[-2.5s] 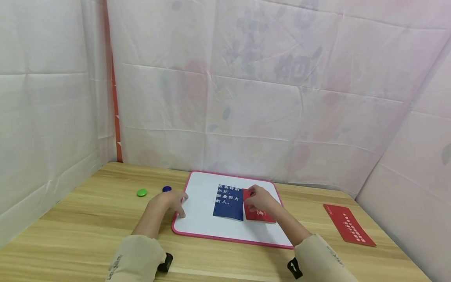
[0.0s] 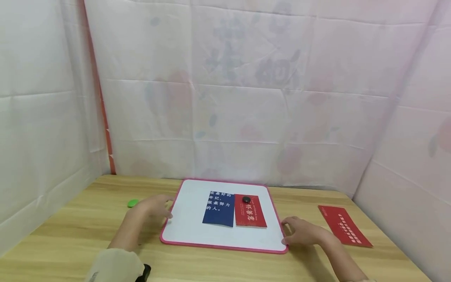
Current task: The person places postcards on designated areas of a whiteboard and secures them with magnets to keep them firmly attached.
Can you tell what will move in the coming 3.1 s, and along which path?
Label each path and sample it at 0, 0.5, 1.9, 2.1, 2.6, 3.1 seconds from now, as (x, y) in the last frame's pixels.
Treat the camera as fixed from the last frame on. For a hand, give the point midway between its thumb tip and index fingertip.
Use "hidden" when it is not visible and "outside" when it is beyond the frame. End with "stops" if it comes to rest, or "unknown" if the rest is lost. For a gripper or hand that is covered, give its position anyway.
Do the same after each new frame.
blue round magnet: (157, 198) (157, 198) (159, 199) (159, 199) (168, 193) (190, 186)
left hand: (175, 211) (163, 201) (160, 204) (160, 204) (170, 199) (193, 191)

